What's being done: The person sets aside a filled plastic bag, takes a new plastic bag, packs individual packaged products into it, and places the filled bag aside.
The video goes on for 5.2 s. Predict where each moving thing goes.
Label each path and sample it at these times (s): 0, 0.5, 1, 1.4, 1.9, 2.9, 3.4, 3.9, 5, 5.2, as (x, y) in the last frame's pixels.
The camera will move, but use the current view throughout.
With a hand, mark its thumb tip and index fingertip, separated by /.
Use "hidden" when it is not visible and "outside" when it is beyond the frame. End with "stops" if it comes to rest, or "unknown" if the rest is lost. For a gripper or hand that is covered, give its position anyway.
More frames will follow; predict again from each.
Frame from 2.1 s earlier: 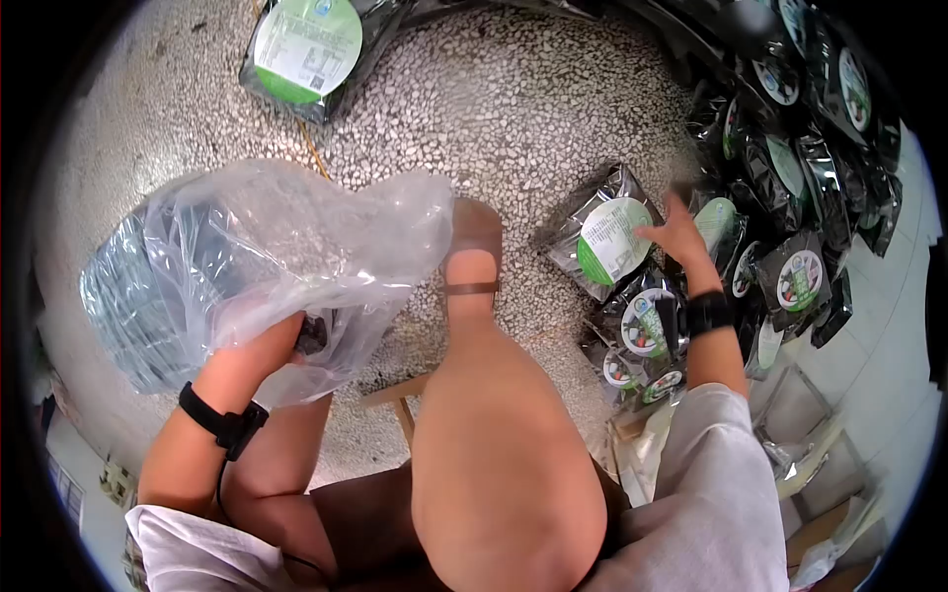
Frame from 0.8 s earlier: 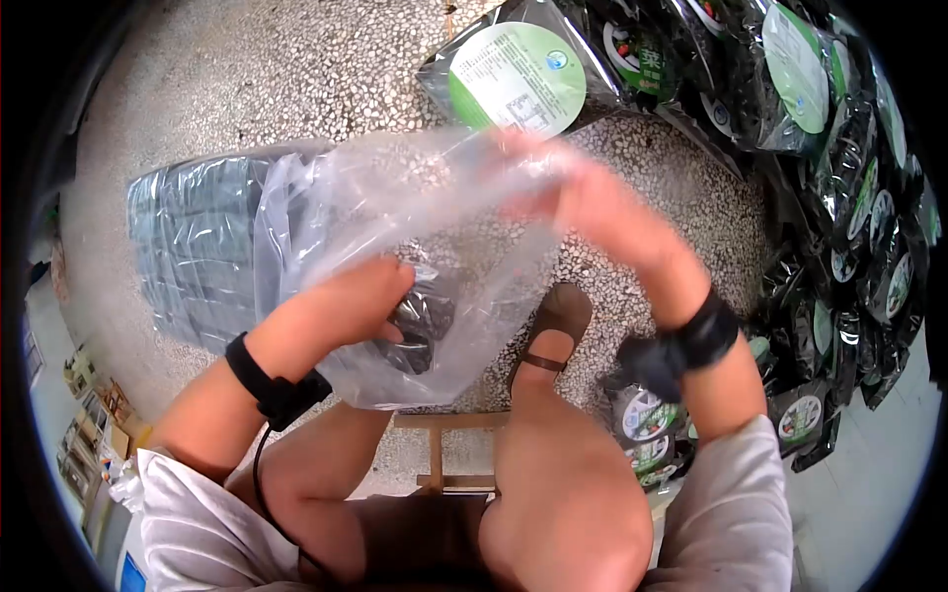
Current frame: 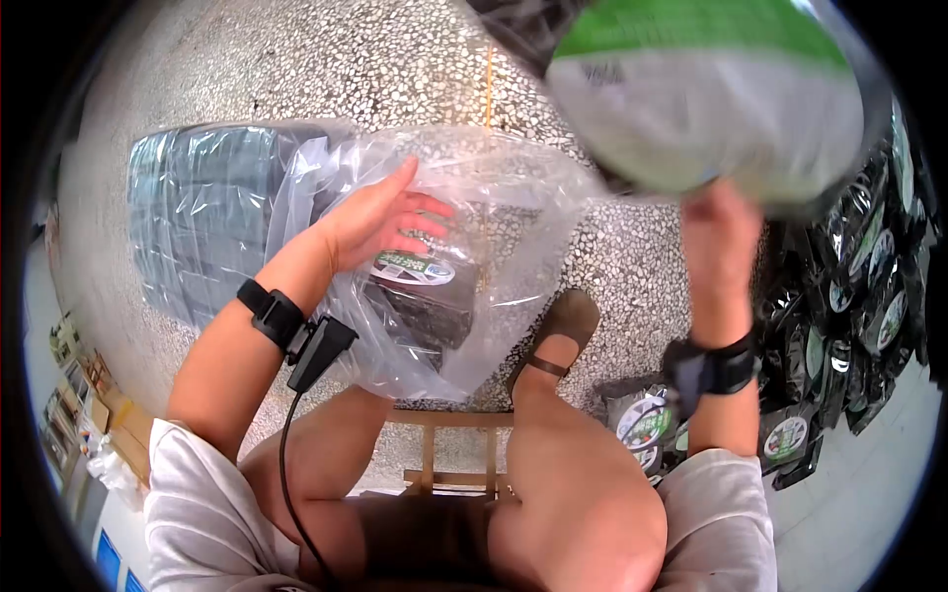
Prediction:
large clear plastic bag: (333, 244) (343, 251) (336, 248) (328, 264) (361, 254) (339, 265) (314, 269) (316, 258) (334, 229) (325, 240)
dark seaweed packet with round label: (696, 89) (443, 249) (427, 280) (427, 280) (427, 280) (427, 280) (427, 280) (427, 280) hidden hidden
dark seaweed packet with round label: (810, 116) (810, 116) (772, 103) (494, 246) (514, 241) (496, 298) (496, 298) (496, 298) hidden hidden
dark seaweed packet with round label: hidden hidden hidden hidden (750, 271) (656, 297) (513, 226) (483, 235) hidden hidden
left hand: (408, 159)/(444, 194) (450, 249)/(431, 207) (439, 178)/(422, 182) (428, 130)/(457, 172) (474, 229)/(469, 200) (470, 203)/(493, 178) (428, 181)/(439, 150) (420, 132)/(416, 130) (708, 222)/(694, 224) (707, 251)/(697, 250)
right hand: (690, 166)/(689, 135) (513, 274)/(518, 241) (766, 189)/(760, 169) (557, 277)/(564, 234) (747, 306)/(784, 304) (683, 290)/(667, 278) (574, 228)/(565, 236) (543, 294)/(522, 214) (415, 233)/(425, 161) (393, 257)/(404, 183)

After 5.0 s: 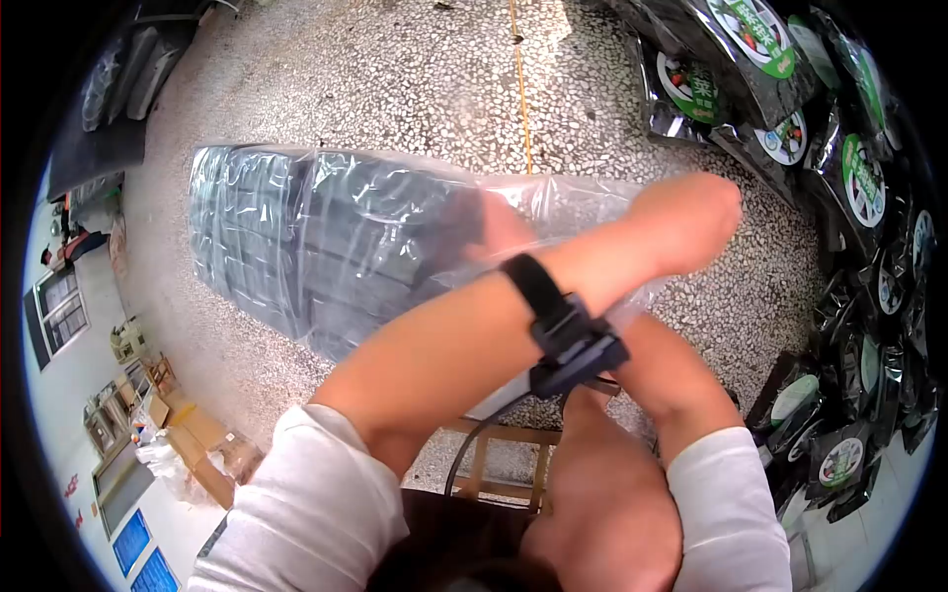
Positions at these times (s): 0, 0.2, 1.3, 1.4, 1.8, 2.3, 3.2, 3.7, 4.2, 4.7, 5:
large clear plastic bag: (385, 244) (379, 254) (419, 280) (449, 313) (435, 272) (601, 375) (498, 306) (644, 389) (624, 379) (645, 411) (633, 429)
dark seaweed packet with round label: (685, 447) (685, 447) (685, 447) (685, 447) (685, 447) (697, 379) (637, 375) (593, 360) (588, 402) (582, 418) (583, 439)
dark seaweed packet with round label: hidden hidden hidden hidden (802, 436) (802, 436) (802, 436) (802, 436) (802, 436) (774, 408) (637, 403)
left hand: (722, 218)/(712, 224) (723, 247)/(716, 249) (496, 396)/(498, 392) (478, 405)/(493, 387) (394, 313)/(383, 277) (663, 434)/(710, 420) (483, 404)/(453, 364) (590, 458)/(588, 455) (563, 411)/(560, 402) (569, 444)/(571, 437) (565, 453)/(567, 443)
right hand: (462, 252)/(469, 189) (443, 274)/(452, 208) (534, 272)/(516, 264) (717, 333)/(690, 321) (699, 482)/(692, 481) (689, 405)/(682, 399) (683, 413)/(684, 361) (637, 377)/(636, 340) (685, 412)/(687, 386) (759, 438)/(759, 425) (688, 395)/(673, 388)

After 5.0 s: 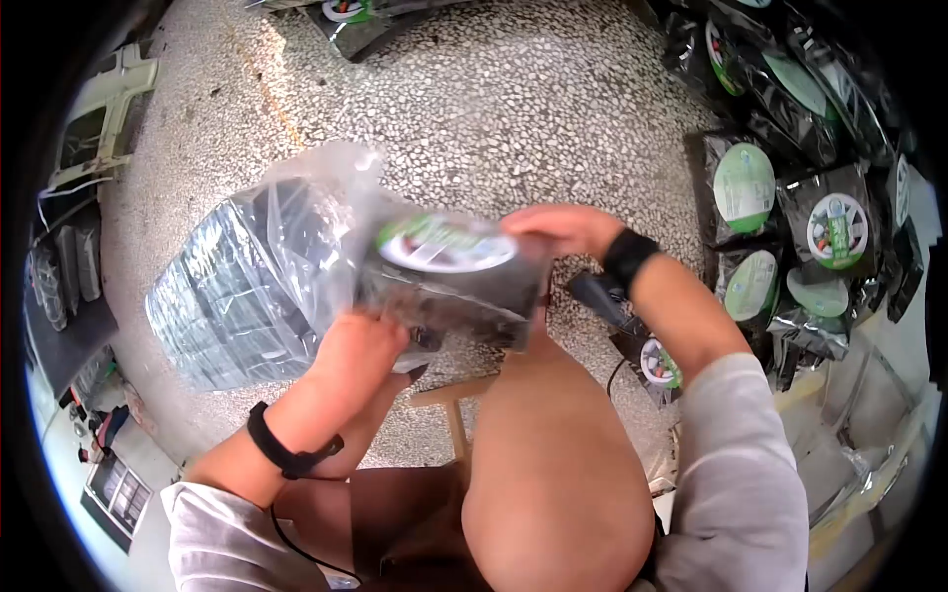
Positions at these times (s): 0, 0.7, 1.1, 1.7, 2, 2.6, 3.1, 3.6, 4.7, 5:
large clear plastic bag: (259, 281) (251, 250) (228, 223) (207, 249) (177, 214) (187, 254) (137, 235) (162, 265) (178, 305) (177, 296)
dark seaweed packet with round label: (421, 340) (408, 337) (396, 351) (396, 351) (396, 351) (396, 351) (396, 351) (396, 351) hidden hidden
dark seaweed packet with round label: (449, 274) (404, 290) (388, 279) (388, 283) (402, 329) (402, 329) (402, 329) (402, 329) hidden hidden
dark seaweed packet with round label: hidden outside outside outside (413, 245) (374, 246) (388, 298) (388, 298) hidden hidden
dark seaweed packet with round label: hidden outside outside outside outside outside (354, 213) (320, 221) hidden hidden
dark seaweed packet with round label: hidden outside outside outside outside outside outside (304, 114) (378, 175) (366, 180)
left hand: (387, 359)/(384, 348) (371, 326)/(365, 295) (381, 319)/(358, 289) (363, 252)/(365, 248) (368, 257)/(357, 206) (362, 260)/(349, 230) (293, 200)/(308, 194) (346, 237)/(324, 221) (306, 195)/(310, 195) (305, 170)/(310, 170)
right hand: (521, 235)/(506, 240) (355, 216)/(364, 213) outside (585, 16)/(562, 16) (445, 218)/(443, 242) outside (408, 168)/(404, 183) (311, 92)/(340, 54) (465, 146)/(467, 157) (459, 154)/(466, 167)

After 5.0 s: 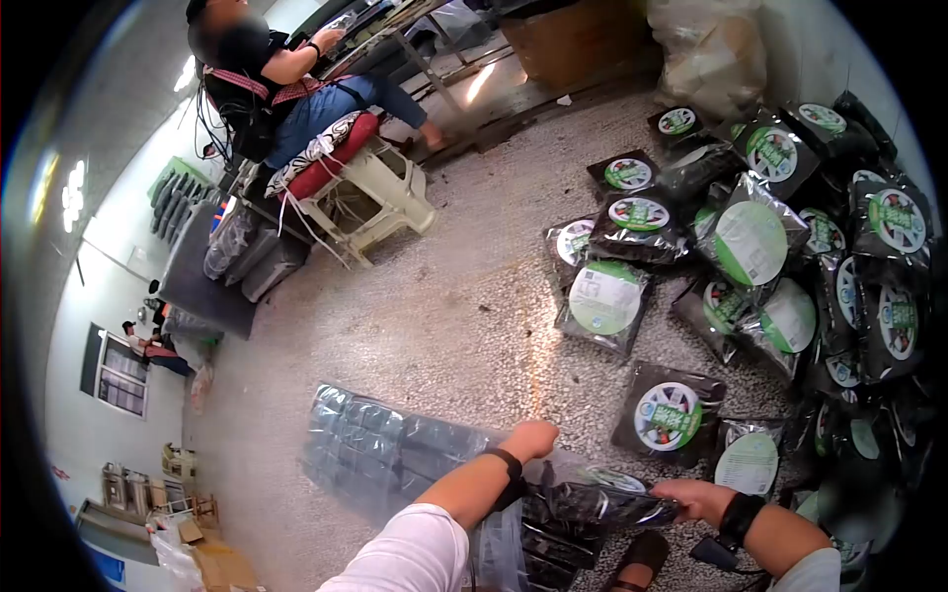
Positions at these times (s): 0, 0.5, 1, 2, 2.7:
large clear plastic bag: (422, 466) (408, 468) (420, 482) (460, 469) (495, 496)
dark seaweed packet with round label: (604, 493) (606, 494) (561, 514) hidden hidden
left hand: (545, 443)/(546, 443) (563, 465)/(564, 463) (558, 476)/(553, 473) (601, 456)/(595, 452) (560, 557)/(558, 554)
right hand: (653, 493)/(652, 500) (639, 504)/(642, 499) (556, 509)/(564, 493) (568, 510)/(566, 494) (573, 537)/(575, 534)

